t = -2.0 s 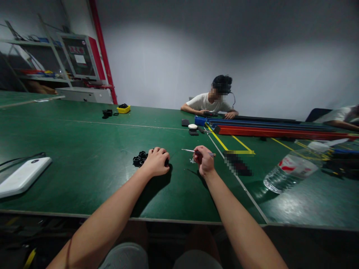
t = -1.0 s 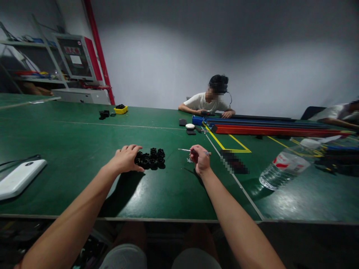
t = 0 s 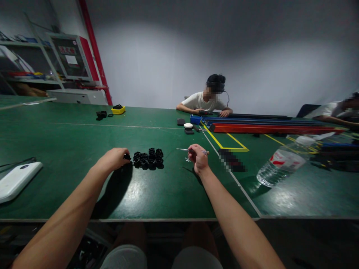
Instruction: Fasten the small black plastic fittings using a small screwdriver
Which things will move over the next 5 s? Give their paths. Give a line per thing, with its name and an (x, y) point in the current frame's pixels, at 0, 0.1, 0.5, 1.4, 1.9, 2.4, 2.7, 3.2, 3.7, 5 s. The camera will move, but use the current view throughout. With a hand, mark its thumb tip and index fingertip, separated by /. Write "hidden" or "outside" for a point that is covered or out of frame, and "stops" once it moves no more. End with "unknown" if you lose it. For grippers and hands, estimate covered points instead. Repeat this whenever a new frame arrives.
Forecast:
small black plastic fitting: (127, 156) (128, 152) (159, 155) (175, 169) (176, 171) (175, 170) (176, 170) hidden hidden (176, 171)
left hand: (129, 160)/(130, 156) (132, 157)/(130, 154) (164, 159)/(161, 154) (181, 175)/(177, 168) (181, 177)/(178, 168) (179, 175)/(178, 167) (181, 176)/(178, 166) (183, 167)/(178, 164) (179, 165)/(177, 163) (174, 156)/(174, 157)
right hand: (191, 146)/(190, 150) (191, 146)/(190, 150) (193, 146)/(192, 149) (192, 147)/(191, 149) (189, 144)/(188, 148) (187, 155)/(189, 155) (188, 160)/(188, 157) (189, 160)/(188, 157) (191, 157)/(189, 155) (185, 145)/(183, 151)

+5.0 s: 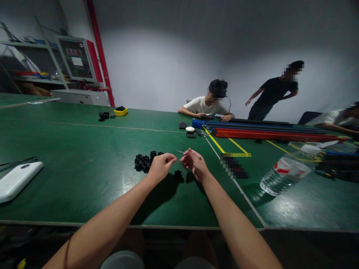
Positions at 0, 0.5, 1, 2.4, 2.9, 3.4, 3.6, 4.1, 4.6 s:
left hand: (176, 159)/(176, 161) (171, 152)/(172, 155) (172, 152)/(172, 155) stops
right hand: (188, 149)/(185, 155) (194, 146)/(186, 154) (190, 149)/(184, 154) (189, 154)/(183, 156) stops

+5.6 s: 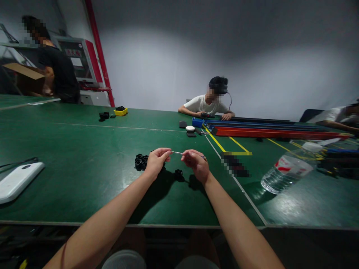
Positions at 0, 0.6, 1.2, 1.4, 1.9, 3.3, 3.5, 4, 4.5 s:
small black plastic fitting: (178, 174) (178, 174) (178, 174) (178, 174) (177, 173) (167, 156) stops
left hand: (173, 152)/(172, 150) (173, 151)/(171, 150) (165, 145)/(166, 151) (173, 153)/(172, 160) (180, 179)/(180, 171) (170, 158)/(171, 152) (170, 159)/(171, 152) stops
right hand: (189, 152)/(184, 155) (186, 153)/(181, 154) (188, 152)/(184, 153) (191, 151)/(186, 152) (191, 150)/(187, 151) (184, 155)/(180, 157) stops

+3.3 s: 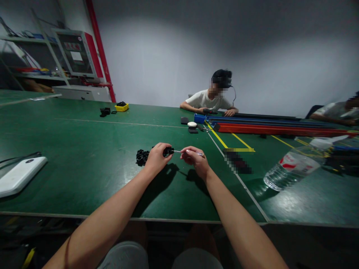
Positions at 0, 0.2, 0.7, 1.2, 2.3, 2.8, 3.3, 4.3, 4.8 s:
left hand: (171, 154)/(172, 148) (172, 155)/(172, 148) (172, 156)/(173, 149) (173, 156)/(174, 149) (174, 159)/(175, 154) (174, 161)/(175, 155) stops

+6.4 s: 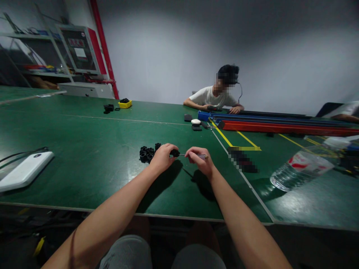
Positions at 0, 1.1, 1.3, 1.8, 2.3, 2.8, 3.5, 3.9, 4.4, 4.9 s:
small silver screwdriver: (194, 155) (187, 154) (187, 154) (193, 151) (197, 151) (198, 146) (197, 149) (198, 149) (195, 150) (195, 150)
small black plastic fitting: (174, 153) (179, 155) (179, 155) (178, 154) (178, 152) (175, 150) (181, 164) stops
left hand: (174, 157)/(178, 151) (176, 157)/(184, 153) (177, 157)/(185, 154) (177, 157)/(182, 151) (181, 156)/(181, 149) (179, 155)/(178, 149) (184, 172)/(182, 165) (187, 162)/(185, 148) (184, 154)/(184, 154) (181, 154)/(182, 154)
right hand: (188, 153)/(186, 158) (182, 158)/(182, 151) (182, 159)/(182, 151) (183, 156)/(186, 152) (194, 154)/(191, 152) (191, 152)/(191, 148) (185, 149)/(187, 148) (184, 151)/(189, 150) (184, 154)/(188, 152) (182, 154)/(188, 153)

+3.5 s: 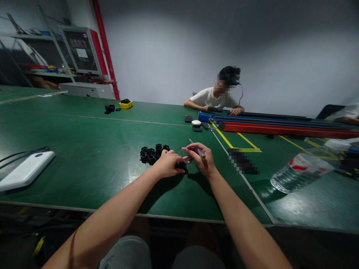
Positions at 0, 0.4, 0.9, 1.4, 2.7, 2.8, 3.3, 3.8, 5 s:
left hand: (184, 172)/(183, 165) (188, 162)/(186, 149) (185, 155)/(184, 155) (182, 155)/(183, 155) (177, 146)/(176, 148) (176, 144)/(177, 148) (178, 145)/(177, 145) (176, 148)/(178, 146) (174, 151)/(178, 144)
right hand: (186, 149)/(188, 149) (184, 152)/(190, 151) (185, 155)/(189, 153) (183, 155)/(188, 154) (191, 148)/(187, 149) (191, 148)/(187, 149) (192, 151)/(186, 148) (188, 153)/(182, 152) (186, 152)/(180, 151)

